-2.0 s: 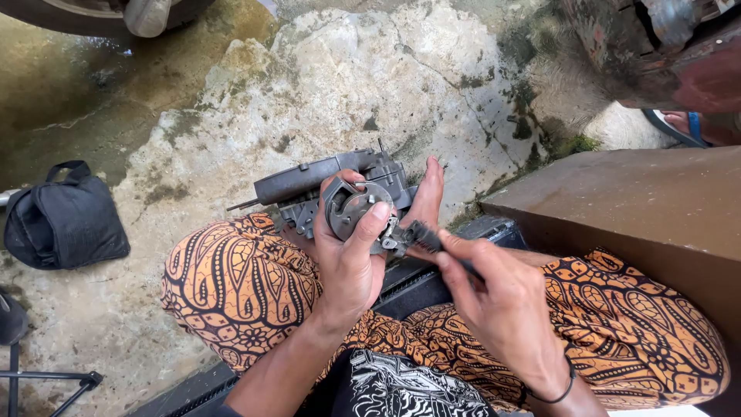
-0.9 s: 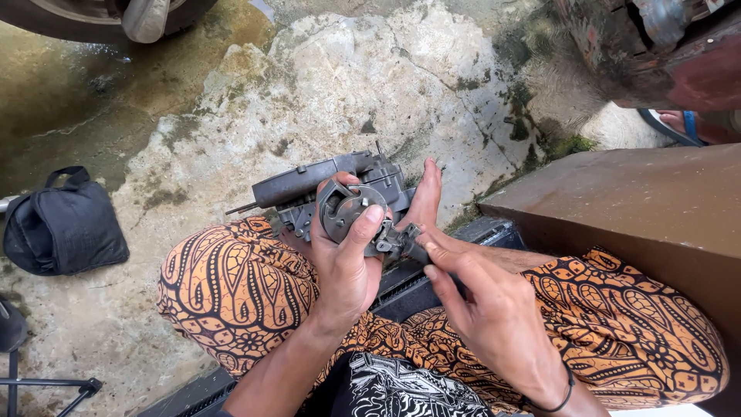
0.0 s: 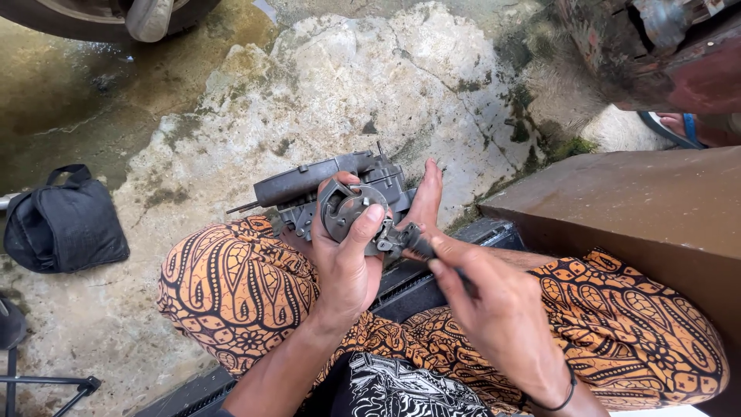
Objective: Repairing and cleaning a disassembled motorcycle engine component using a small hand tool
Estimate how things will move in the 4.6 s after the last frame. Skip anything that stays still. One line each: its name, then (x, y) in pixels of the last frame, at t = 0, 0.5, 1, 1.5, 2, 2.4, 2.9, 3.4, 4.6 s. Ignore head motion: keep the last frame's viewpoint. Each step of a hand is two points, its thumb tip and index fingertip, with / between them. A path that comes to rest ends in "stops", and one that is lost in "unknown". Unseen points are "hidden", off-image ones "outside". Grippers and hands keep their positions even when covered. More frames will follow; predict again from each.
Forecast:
grey metal gear selector housing: (357, 218) (356, 219) (355, 218) (357, 219) (356, 219) (355, 220) (354, 221) (358, 225) (370, 239)
small black wire brush: (442, 262) (452, 253) (435, 272) (441, 262) (450, 253) (440, 261) (440, 259) (479, 237) (468, 262)
left hand: (377, 210)/(355, 186) (378, 211)/(356, 187) (375, 210)/(353, 186) (377, 211)/(351, 185) (374, 211)/(351, 186) (374, 210)/(351, 187) (374, 212)/(350, 188) (377, 217)/(355, 193) (397, 238)/(370, 202)
right hand: (436, 270)/(433, 241) (445, 263)/(448, 237) (426, 280)/(427, 255) (434, 271)/(433, 242) (441, 261)/(446, 241) (435, 270)/(434, 244) (432, 267)/(434, 243) (468, 243)/(470, 221) (451, 279)/(461, 262)

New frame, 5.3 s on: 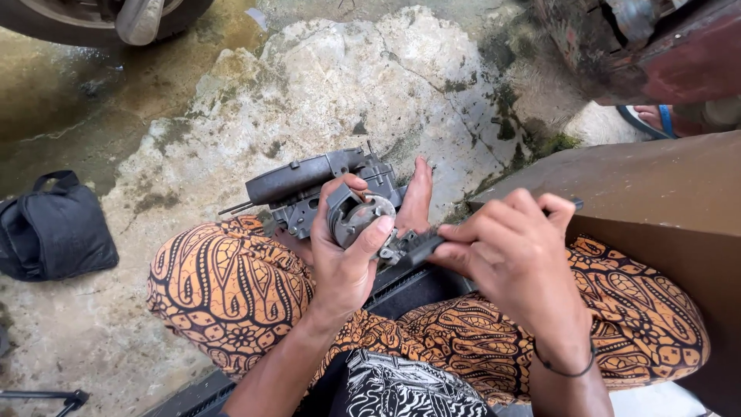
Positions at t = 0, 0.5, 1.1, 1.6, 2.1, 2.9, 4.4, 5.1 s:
grey metal gear selector housing: (364, 221) (366, 222) (368, 221) (369, 221) (365, 219) (361, 217) (357, 217) (343, 228)
small black wire brush: (446, 239) (452, 239) (424, 258) (429, 258) (433, 252) (423, 258) (438, 249) (440, 244)
left hand: (387, 221)/(362, 189) (390, 220)/(366, 188) (390, 219)/(366, 189) (390, 220)/(366, 188) (385, 219)/(362, 188) (380, 215)/(359, 187) (376, 213)/(352, 186) (364, 224)/(343, 196)
right hand: (429, 253)/(450, 243) (444, 244)/(453, 235) (412, 267)/(420, 262) (418, 268)/(429, 257) (423, 257)/(436, 252) (416, 263)/(422, 258) (424, 252)/(436, 244) (424, 244)/(438, 244)

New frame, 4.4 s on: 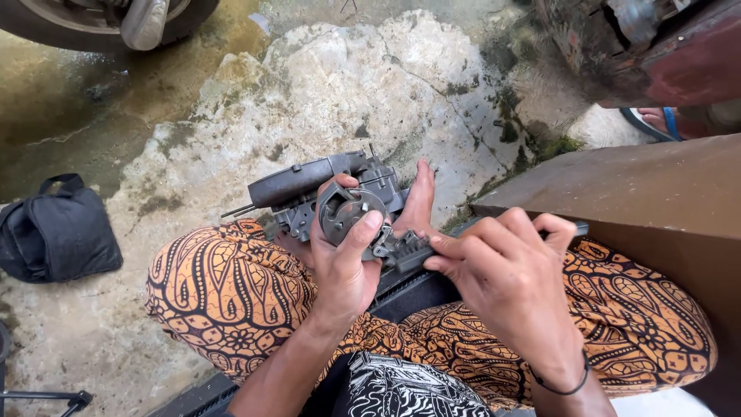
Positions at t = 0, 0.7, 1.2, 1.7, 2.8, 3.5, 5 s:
grey metal gear selector housing: (357, 220) (343, 231) (341, 251) (344, 288) (341, 245) (345, 204) (373, 201)
small black wire brush: (438, 253) (440, 247) (440, 273) (427, 329) (447, 224) (440, 205) (480, 202)
left hand: (375, 217)/(352, 189) (363, 228)/(343, 199) (361, 246)/(338, 212) (359, 286)/(334, 242) (359, 238)/(338, 201) (360, 195)/(343, 162) (392, 194)/(367, 167)
right hand: (424, 256)/(436, 248) (424, 248)/(438, 247) (422, 279)/(440, 274) (411, 337)/(423, 325) (449, 220)/(450, 225) (433, 207)/(454, 212) (478, 187)/(482, 190)

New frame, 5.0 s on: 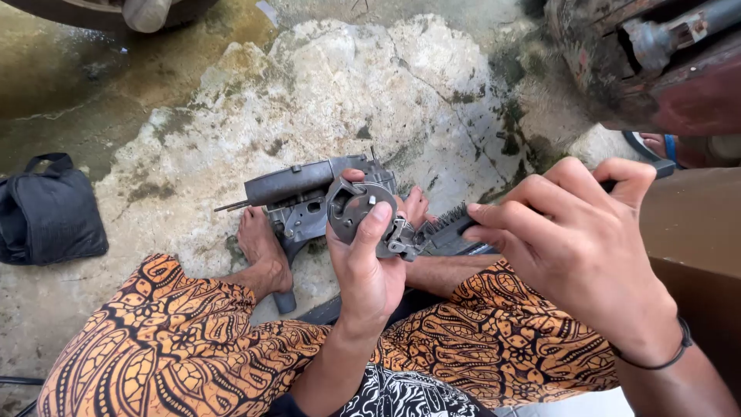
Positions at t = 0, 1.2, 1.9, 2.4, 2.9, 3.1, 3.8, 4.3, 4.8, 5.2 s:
grey metal gear selector housing: (364, 215) (384, 211) (372, 208) (369, 212) (354, 216) (354, 217) (353, 218) (353, 217) (353, 214) (360, 216)
small black wire brush: (475, 228) (475, 219) (474, 203) (464, 225) (438, 252) (445, 239) (450, 234) (452, 235) (453, 232) (430, 266)
left hand: (384, 211)/(361, 179) (329, 210)/(376, 183) (341, 212)/(371, 178) (354, 218)/(378, 184) (327, 215)/(362, 178) (328, 215)/(360, 180) (326, 215)/(338, 193) (327, 214)/(366, 184) (322, 212)/(369, 180) (302, 221)/(360, 190)
right hand: (474, 213)/(478, 216) (459, 238)/(476, 211) (493, 230)/(487, 196) (483, 241)/(479, 217) (452, 274)/(448, 248) (458, 266)/(460, 240) (465, 261)/(465, 230) (464, 261)/(465, 235) (464, 258)/(469, 235) (454, 286)/(446, 263)

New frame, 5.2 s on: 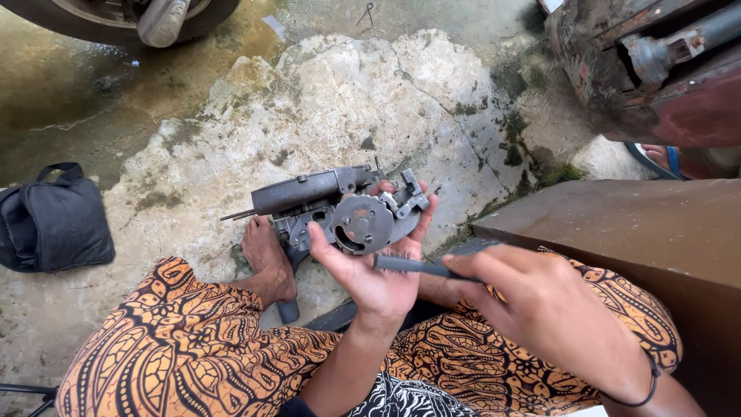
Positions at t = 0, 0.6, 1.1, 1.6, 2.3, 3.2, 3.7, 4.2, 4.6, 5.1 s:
grey metal gear selector housing: (369, 221) (393, 233) (398, 235) (393, 237) (392, 236) (392, 237) (399, 235) (403, 238) (400, 237) (392, 237)
small black wire brush: (438, 270) (445, 246) (454, 240) (451, 239) (432, 262) (428, 274) (432, 266) (436, 265) (424, 277) (421, 278)
left hand: (312, 226)/(369, 196) (351, 221)/(378, 215) (357, 223)/(381, 220) (350, 225)/(377, 210) (350, 223)/(381, 214) (348, 227)/(381, 220) (357, 224)/(386, 219) (361, 224)/(388, 217) (359, 224)/(390, 223) (350, 225)/(382, 215)
right hand: (462, 289)/(454, 267) (467, 272)/(465, 246) (467, 261)/(471, 235) (469, 262)/(468, 236) (462, 286)/(450, 261) (449, 302)/(440, 272) (450, 297)/(457, 281) (463, 289)/(455, 265) (449, 302)/(441, 280) (441, 305)/(443, 286)

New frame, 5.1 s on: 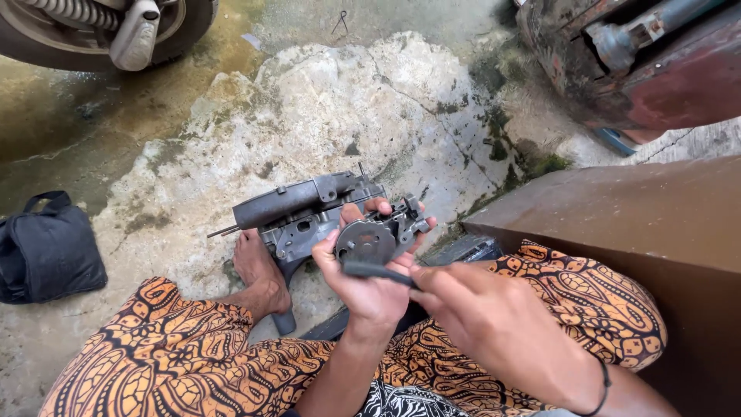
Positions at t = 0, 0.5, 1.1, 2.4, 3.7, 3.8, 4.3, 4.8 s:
grey metal gear selector housing: (374, 241) (369, 242) (363, 239) (415, 233) (404, 330) (406, 332) (520, 292) (483, 299)
small black wire brush: (403, 279) (406, 279) (427, 254) (494, 219) (444, 296) (449, 294) (539, 254) (502, 251)
left hand: (332, 232)/(362, 220) (327, 233)/(356, 222) (320, 233)/(346, 214) (367, 235)/(411, 210) (361, 324)/(403, 273) (360, 332)/(404, 280) outside/(378, 362) (307, 372)/(272, 358)
right hand: (424, 304)/(425, 285) (428, 304)/(422, 283) (445, 273)/(442, 246) (468, 263)/(494, 207) (444, 359)/(420, 282) (430, 364)/(425, 285) (568, 279)/(506, 263) (520, 272)/(470, 255)

